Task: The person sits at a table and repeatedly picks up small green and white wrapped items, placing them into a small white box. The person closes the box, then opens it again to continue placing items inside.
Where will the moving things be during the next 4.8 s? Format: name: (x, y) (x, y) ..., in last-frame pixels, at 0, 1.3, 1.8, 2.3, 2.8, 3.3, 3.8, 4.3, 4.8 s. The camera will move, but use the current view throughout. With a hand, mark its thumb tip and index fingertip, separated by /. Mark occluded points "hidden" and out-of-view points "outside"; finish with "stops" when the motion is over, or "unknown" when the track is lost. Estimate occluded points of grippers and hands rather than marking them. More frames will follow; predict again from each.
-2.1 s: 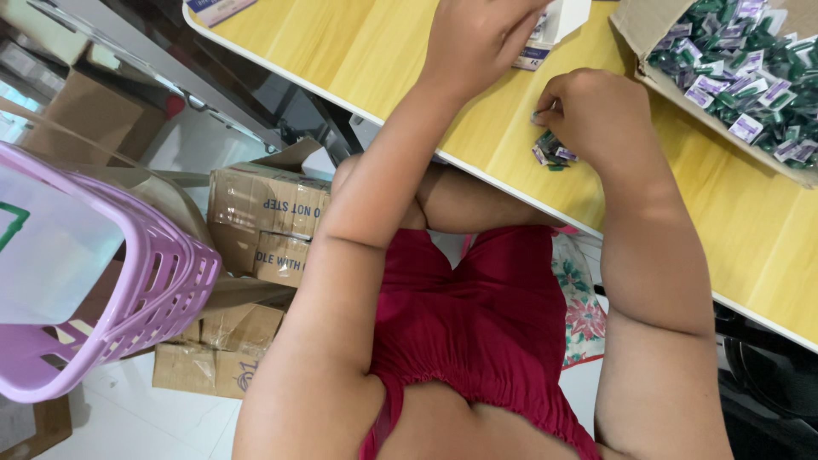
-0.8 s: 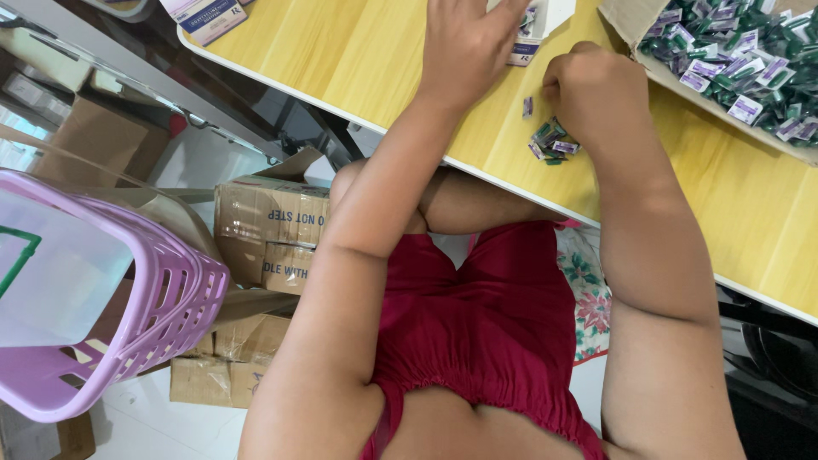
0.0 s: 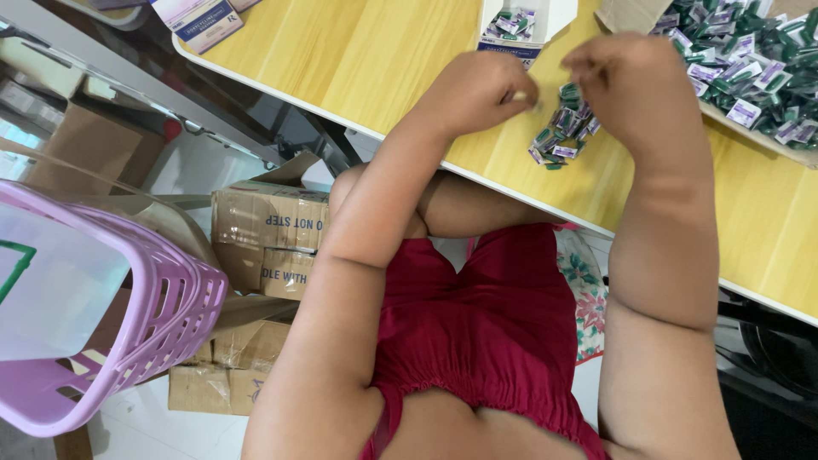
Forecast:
bunch of green and white wrapped items: (562, 130) (562, 130) (562, 130) (562, 130) (562, 130) (563, 134) (557, 130) (548, 107) (548, 107)
left hand: (531, 99)/(534, 94) (533, 107)/(536, 97) (516, 45)/(525, 33) (537, 92)/(535, 84) (520, 76)/(529, 71) (542, 169)/(567, 113) (538, 156)/(547, 119) (525, 109)/(528, 93) (528, 36)/(528, 10)
right hand: (581, 68)/(577, 65) (561, 109)/(562, 96) (581, 55)/(579, 55) (576, 64)/(574, 46) (563, 80)/(559, 68) (588, 80)/(588, 64) (578, 152)/(595, 121) (557, 115)/(567, 80) (546, 80)/(567, 48)

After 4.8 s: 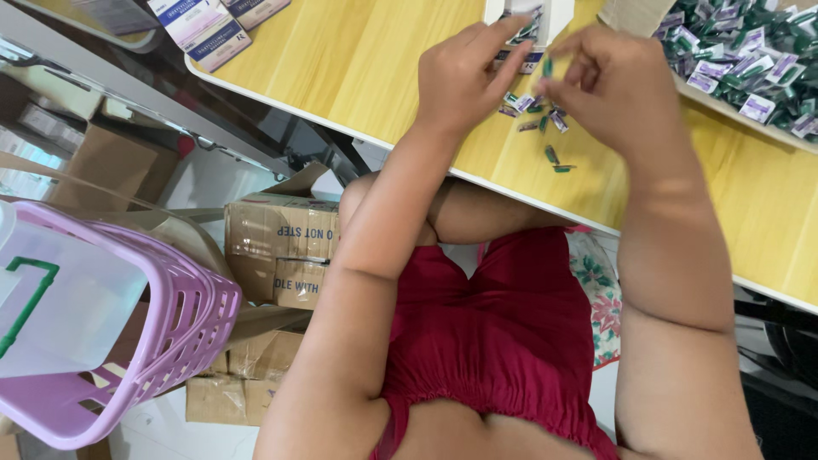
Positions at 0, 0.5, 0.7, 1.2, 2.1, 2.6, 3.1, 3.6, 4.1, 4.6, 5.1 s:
green and white wrapped item: hidden hidden hidden (501, 112) (502, 116) (515, 25) hidden hidden hidden hidden hidden
green and white wrapped item: hidden hidden hidden (527, 147) (527, 147) (527, 147) (527, 147) (527, 147) (527, 114) hidden hidden
left hand: (524, 43)/(522, 19) (500, 97)/(516, 79) (503, 93)/(511, 79) (507, 39)/(514, 3) (497, 126)/(504, 110) (508, 52)/(509, 42) (507, 135)/(524, 116) (518, 134)/(522, 127) (521, 114)/(520, 105) (513, 78)/(522, 68) (544, 143)/(549, 135)
right hand: (544, 86)/(563, 53) (564, 72)/(575, 60) (544, 93)/(558, 78) (541, 113)/(543, 105) (535, 117)/(532, 108) (566, 80)/(559, 76) (555, 92)/(551, 86) (550, 121)/(550, 101) (552, 137)/(550, 126) (560, 43)/(577, 46) (565, 77)/(570, 57)

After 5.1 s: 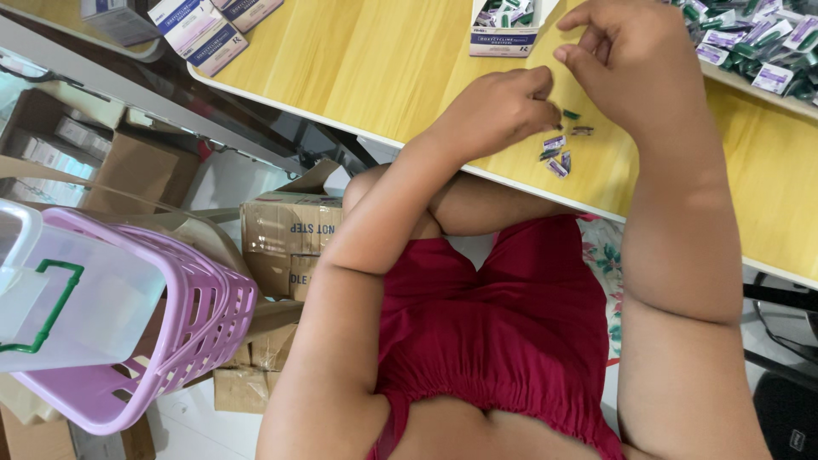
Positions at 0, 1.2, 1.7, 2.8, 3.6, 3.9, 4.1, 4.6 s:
small white open box: (506, 22) (506, 22) (506, 22) (506, 22) (506, 22) (506, 22) (506, 22) outside
left hand: (549, 127)/(554, 118) (545, 130)/(553, 116) (515, 34)/(520, 17) (529, 133)/(553, 112) outside (513, 12)/(502, 10) (506, 1)/outside outside
right hand: (568, 55)/(573, 32) (590, 119)/(580, 97) (563, 76)/(571, 62) (570, 79)/(580, 69) (541, 113)/(540, 109) (550, 37)/(565, 21) (576, 128)/(575, 110) (555, 4)/outside

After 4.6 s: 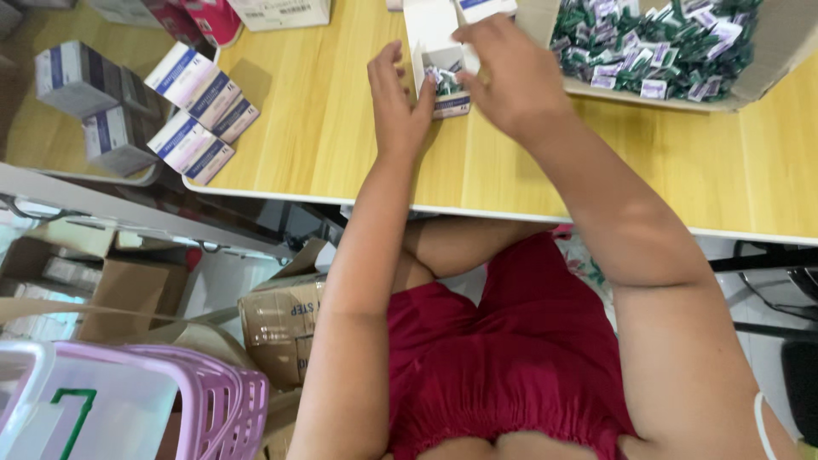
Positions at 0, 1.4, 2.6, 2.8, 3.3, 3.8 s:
small white open box: (444, 77) (447, 76) (454, 90) stops
left hand: (431, 81)/(399, 44) (449, 88)/(411, 51) (461, 150)/(464, 132) (457, 152)/(461, 135) (457, 147)/(453, 137) (457, 82)/(453, 65)
right hand: (470, 78)/(472, 46) (592, 29)/(592, 22) (484, 139)/(474, 129) (491, 143)/(478, 128) (492, 135)/(484, 126) (494, 134)/(481, 121)

